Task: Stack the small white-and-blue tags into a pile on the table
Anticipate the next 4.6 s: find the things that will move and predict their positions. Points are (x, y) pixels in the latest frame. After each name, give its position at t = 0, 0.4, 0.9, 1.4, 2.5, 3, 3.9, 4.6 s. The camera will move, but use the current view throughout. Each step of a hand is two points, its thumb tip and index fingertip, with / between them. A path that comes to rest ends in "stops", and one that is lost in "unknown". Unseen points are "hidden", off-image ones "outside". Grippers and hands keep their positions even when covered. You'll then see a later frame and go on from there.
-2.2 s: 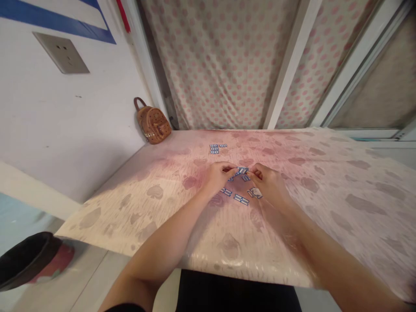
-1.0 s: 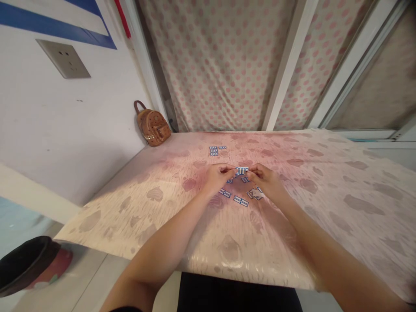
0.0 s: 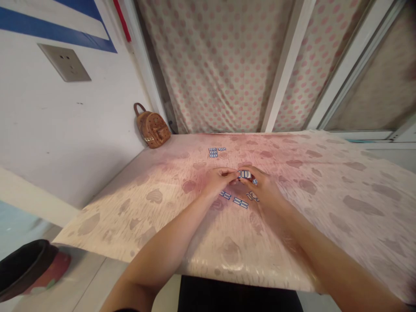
stack of white-and-blue tags: (245, 174) (237, 168) (236, 169) (236, 169) (237, 171) (236, 170) stops
white-and-blue tag: (254, 196) (254, 196) (254, 196) (254, 194) (252, 173) (252, 174) (247, 182) (254, 186)
left hand: (241, 173)/(241, 175) (232, 169)/(233, 170) (231, 169)/(232, 169) (231, 169)/(232, 171) (233, 171)/(234, 172) (231, 170)/(233, 171) stops
right hand: (243, 179)/(237, 172) (268, 173)/(265, 174) (267, 187)/(270, 187) (259, 196)/(261, 194) (257, 171)/(256, 168) (258, 172)/(256, 165) (254, 187)/(253, 187) (258, 183)/(259, 181)

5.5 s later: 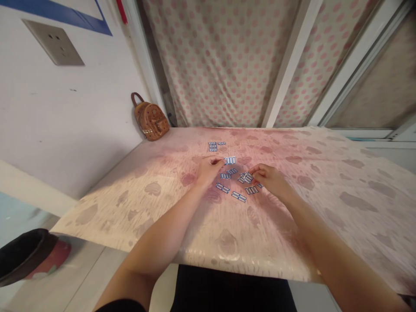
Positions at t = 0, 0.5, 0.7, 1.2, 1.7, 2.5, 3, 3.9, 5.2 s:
stack of white-and-blue tags: (230, 160) (233, 162) (236, 164) (242, 165) (243, 167) (243, 166) (243, 167) (244, 167) (225, 144)
white-and-blue tag: (248, 178) (252, 174) (250, 168) (252, 164) hidden hidden hidden hidden hidden
left hand: (225, 160)/(227, 161) (227, 163)/(229, 164) (230, 164)/(232, 165) (237, 165)/(237, 166) (239, 166)/(239, 167) (242, 166)/(241, 162) (240, 165)/(241, 167) (242, 166)/(241, 168) (220, 144)/(221, 144)
right hand: (253, 176)/(251, 174) (257, 173)/(255, 171) (253, 169)/(255, 170) (256, 166)/(258, 168) (247, 168)/(248, 170) (247, 167)/(247, 171) (244, 173)/(241, 162) (244, 172)/(242, 161) (270, 167)/(268, 176)

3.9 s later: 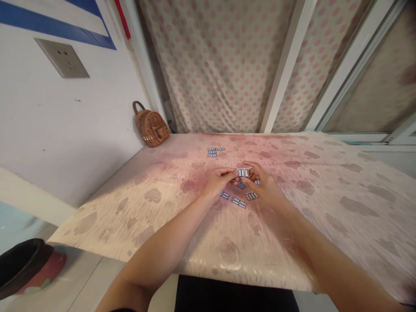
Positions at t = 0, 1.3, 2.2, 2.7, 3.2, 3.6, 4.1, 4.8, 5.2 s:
stack of white-and-blue tags: (243, 172) (225, 150) (222, 152) stops
white-and-blue tag: (225, 182) (225, 182) (225, 182) (225, 182) (225, 182) (225, 182) (224, 180) (236, 169) (238, 170)
white-and-blue tag: hidden (256, 182) (256, 182) (256, 182) (256, 182) (256, 181) (260, 168) (245, 171) (243, 173)
left hand: (242, 172)/(241, 173) (220, 150)/(220, 150) (282, 178)/(287, 171) unknown
right hand: (244, 178)/(241, 167) (269, 172)/(268, 182) unknown

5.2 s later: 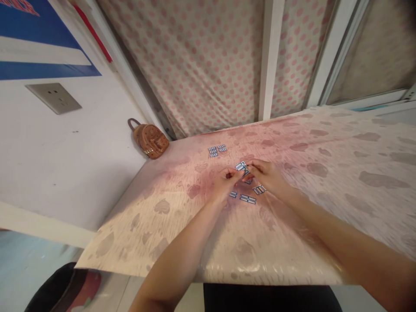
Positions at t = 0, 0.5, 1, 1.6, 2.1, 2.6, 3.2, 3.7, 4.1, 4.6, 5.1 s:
white-and-blue tag: (240, 166) (241, 170) (241, 168) (243, 168) (241, 168) (222, 162) (229, 166) (237, 167) (241, 169) (242, 169) (237, 167)
white-and-blue tag: (236, 174) (236, 174) (236, 174) (236, 174) (236, 174) (236, 174) (244, 180) (245, 166) (247, 168) hidden hidden
left hand: (245, 170)/(240, 177) (239, 168)/(241, 169) (239, 165)/(239, 168) (239, 166)/(239, 169) (238, 167)/(239, 168) (218, 162)/(219, 163) (223, 164)/(225, 165) (232, 166)/(233, 167) (236, 167)/(237, 169) (238, 168)/(240, 169) (231, 166)/(232, 167)
right hand: (244, 168)/(244, 171) (243, 171)/(246, 168) (240, 170)/(246, 173) (246, 162)/(244, 172) (242, 168)/(248, 173) (246, 180)/(236, 180) (241, 178)/(244, 180) (244, 170)/(247, 173) (244, 171)/(249, 175) (243, 171)/(249, 173) (254, 165)/(255, 170)

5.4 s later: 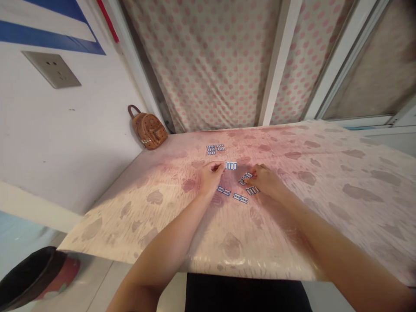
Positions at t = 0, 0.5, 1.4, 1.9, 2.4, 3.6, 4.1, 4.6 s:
white-and-blue tag: (248, 176) (252, 164) (241, 166) hidden hidden hidden hidden hidden
white-and-blue tag: (259, 185) (259, 185) hidden hidden (260, 185) (242, 166) stops
left hand: (225, 164)/(226, 165) (226, 164)/(227, 165) (233, 165)/(233, 167) (234, 166)/(234, 167) (228, 165)/(229, 165) (231, 165)/(232, 166) stops
right hand: (246, 179)/(251, 176) (256, 164)/(256, 167) (243, 168)/(246, 172) (243, 167)/(245, 170) (263, 182)/(268, 181) (243, 167)/(246, 170) stops

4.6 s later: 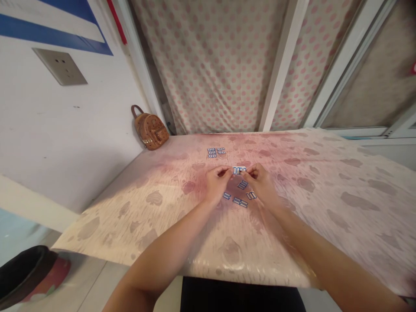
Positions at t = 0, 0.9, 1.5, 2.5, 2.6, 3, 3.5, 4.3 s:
white-and-blue tag: (239, 171) (234, 168) (232, 167) (229, 166) stops
left hand: (234, 169)/(235, 170) (229, 166)/(229, 167) (225, 166)/(227, 166) (224, 164)/(224, 165) stops
right hand: (242, 172)/(247, 173) (249, 164)/(246, 173) (256, 161)/(250, 171) (264, 157)/(273, 174) (264, 157)/(274, 173) (261, 165)/(270, 168) (234, 187)/(231, 188) (243, 186)/(249, 183)

